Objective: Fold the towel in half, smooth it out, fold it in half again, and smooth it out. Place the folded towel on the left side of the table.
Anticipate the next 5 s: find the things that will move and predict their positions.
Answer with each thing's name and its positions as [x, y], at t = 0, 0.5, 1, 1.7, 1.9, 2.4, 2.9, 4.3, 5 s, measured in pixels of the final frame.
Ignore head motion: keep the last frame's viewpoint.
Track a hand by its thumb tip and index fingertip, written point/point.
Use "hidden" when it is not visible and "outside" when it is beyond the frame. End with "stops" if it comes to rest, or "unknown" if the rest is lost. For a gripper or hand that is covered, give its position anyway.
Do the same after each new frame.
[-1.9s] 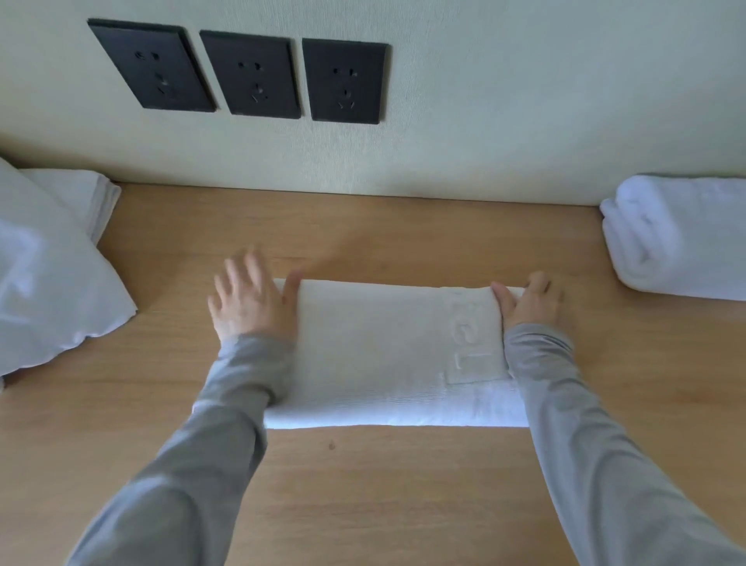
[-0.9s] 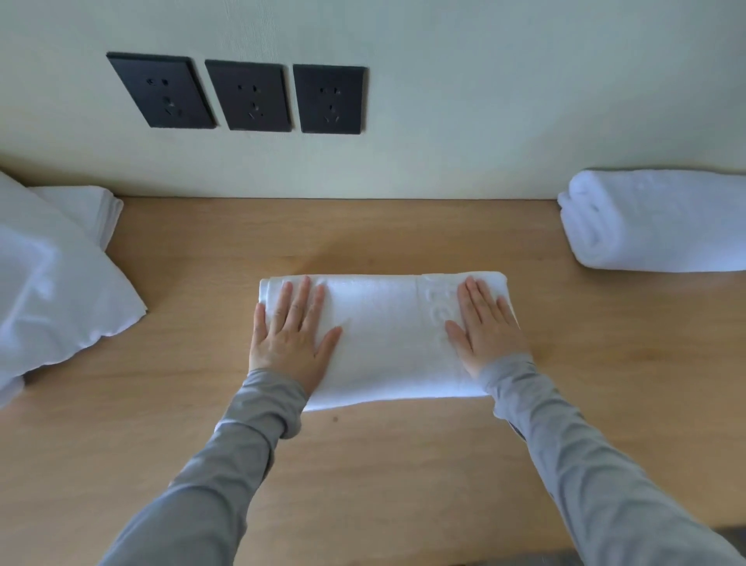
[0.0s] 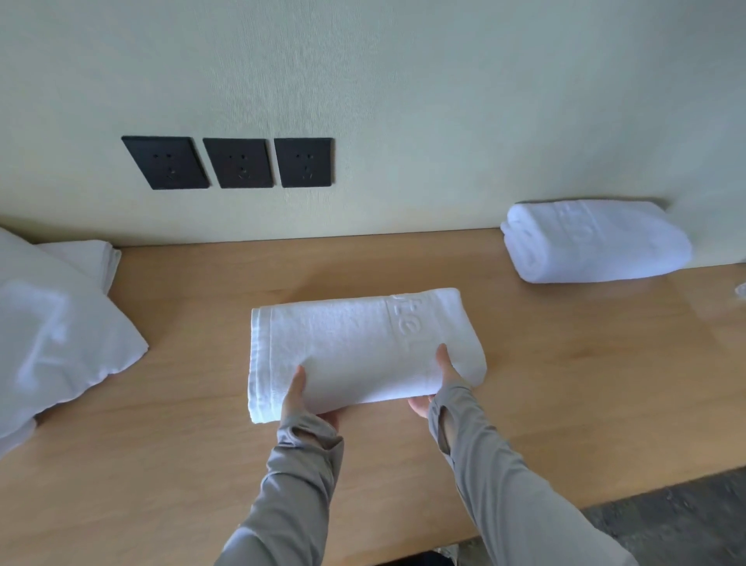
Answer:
white embossed hotel towel: [365, 352] [372, 346] [462, 308] [670, 176] [630, 203] [627, 219] [601, 225] [628, 218] [628, 218]
left hand: [308, 359]/[320, 378] [313, 352]/[311, 367] [413, 308]/[400, 325] [655, 177]/[632, 190] [623, 202]/[604, 215] [586, 209]/[565, 231] [558, 200]/[541, 208] [519, 135]/[480, 102] unknown

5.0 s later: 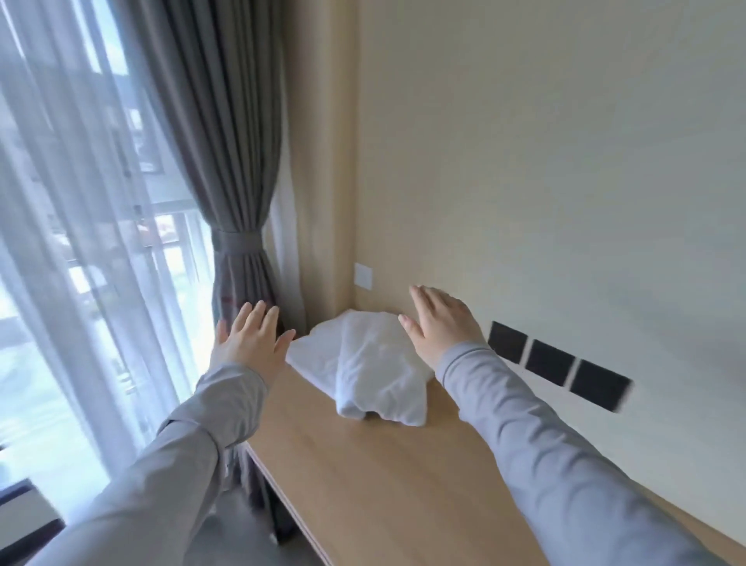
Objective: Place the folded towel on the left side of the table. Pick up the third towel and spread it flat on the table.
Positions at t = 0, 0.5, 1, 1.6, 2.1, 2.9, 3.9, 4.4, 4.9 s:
white embossed hotel towel: [373, 364] [373, 364] [373, 364] [364, 371] [364, 371] [362, 358] [503, 478] [521, 543] outside
left hand: [289, 325]/[273, 300] [270, 302]/[259, 285] [310, 333]/[307, 321] [319, 338]/[304, 331] [324, 343]/[311, 347] [326, 329]/[318, 333] [441, 377]/[430, 383] [400, 448]/[376, 436] [419, 483]/[399, 470]
right hand: [404, 312]/[414, 284] [364, 303]/[374, 282] [405, 332]/[418, 320] [404, 369]/[422, 381] [401, 371]/[418, 385] [408, 357]/[415, 368] [683, 516]/[742, 548] [582, 556]/[617, 544] outside/[593, 565]

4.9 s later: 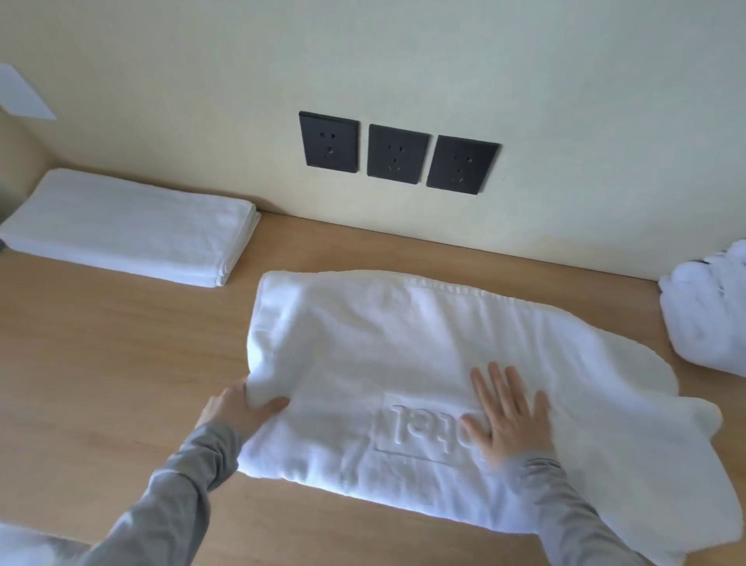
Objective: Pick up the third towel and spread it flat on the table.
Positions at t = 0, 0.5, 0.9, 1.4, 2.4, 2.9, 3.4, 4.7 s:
white embossed hotel towel: [466, 397] [478, 393] [440, 359] [425, 352] [422, 359] [438, 366] [438, 348] [396, 370]
left hand: [285, 397]/[255, 387] [305, 307]/[288, 311] [305, 278]/[305, 277] [298, 283]/[305, 282] [295, 279]/[303, 281] [311, 283]/[308, 284] [330, 258]/[322, 256] [248, 402]/[243, 420]
right hand: [466, 414]/[481, 369] [387, 328]/[391, 300] [309, 277]/[308, 266] [308, 270]/[308, 271] [302, 276]/[305, 274] [325, 279]/[326, 278] [336, 250]/[339, 254] [374, 209]/[379, 211]

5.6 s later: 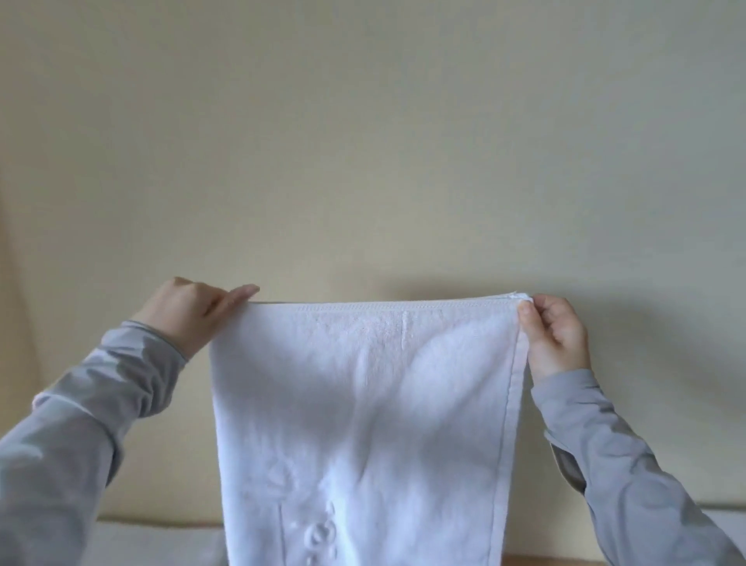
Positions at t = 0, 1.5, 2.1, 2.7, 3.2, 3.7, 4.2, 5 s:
white embossed hotel towel: [367, 455] [355, 375] [332, 362] [477, 338] [715, 404] outside outside outside
left hand: [262, 283]/[208, 324] [221, 168]/[199, 190] [166, 145]/[149, 170] [344, 126]/[309, 157] [575, 216]/[514, 248] outside outside outside
right hand: [521, 305]/[524, 302] [596, 188]/[609, 171] [547, 140]/[550, 132] [731, 151]/outside outside [459, 413]/[453, 405] [232, 552]/[226, 550] outside

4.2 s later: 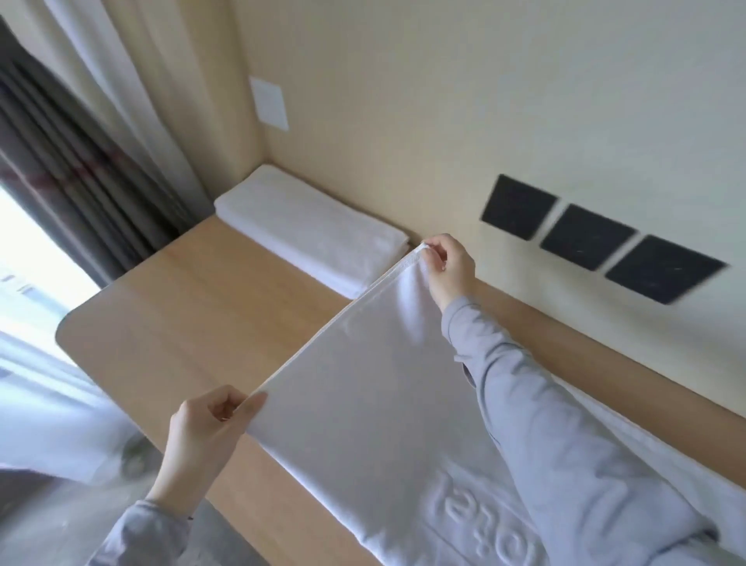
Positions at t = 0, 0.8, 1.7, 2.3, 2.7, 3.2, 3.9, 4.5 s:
white embossed hotel towel: [437, 455] [417, 419] [436, 460] [496, 455] [435, 439] [403, 428] [412, 424] [450, 420]
left hand: [264, 396]/[258, 416] [302, 365]/[287, 392] [303, 394]/[288, 412] [344, 388]/[339, 359] [336, 379]/[326, 355] [302, 375]/[300, 389] [284, 388]/[278, 407] [337, 414]/[326, 380]
right hand: [427, 254]/[421, 249] [441, 320]/[453, 317] [380, 349]/[375, 319] [378, 400]/[372, 368] [402, 308]/[406, 290] [379, 299]/[382, 289] [330, 315]/[341, 322] [365, 340]/[373, 309]

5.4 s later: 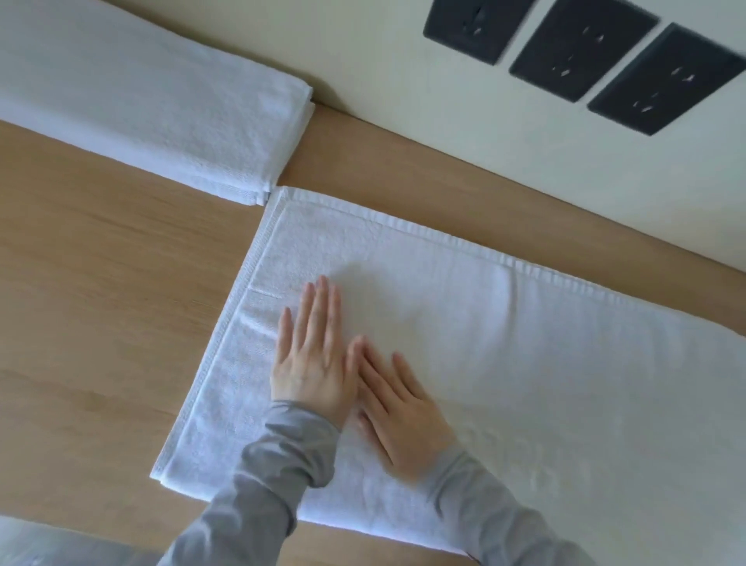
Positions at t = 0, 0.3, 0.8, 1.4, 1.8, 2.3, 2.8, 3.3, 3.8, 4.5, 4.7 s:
white embossed hotel towel: [490, 391] [475, 386] [516, 391] [501, 387] [505, 386] [508, 395] [535, 398] [581, 417] [588, 412] [581, 415] [573, 411]
left hand: [354, 330]/[328, 285] [350, 332]/[318, 284] [453, 366]/[425, 324] [455, 362]/[424, 315] [455, 362]/[421, 316] [469, 365]/[427, 322] [623, 441]/[593, 387] [624, 437]/[594, 385] [661, 441]/[628, 395] stops
right hand: [355, 409]/[346, 361] [480, 322]/[477, 281] [466, 397]/[457, 353] [645, 307]/[646, 276] [513, 459]/[507, 407] [674, 443]/[692, 407] [627, 500]/[627, 451] outside [660, 439]/[644, 393] [674, 445]/[665, 402] [710, 448]/[699, 409]

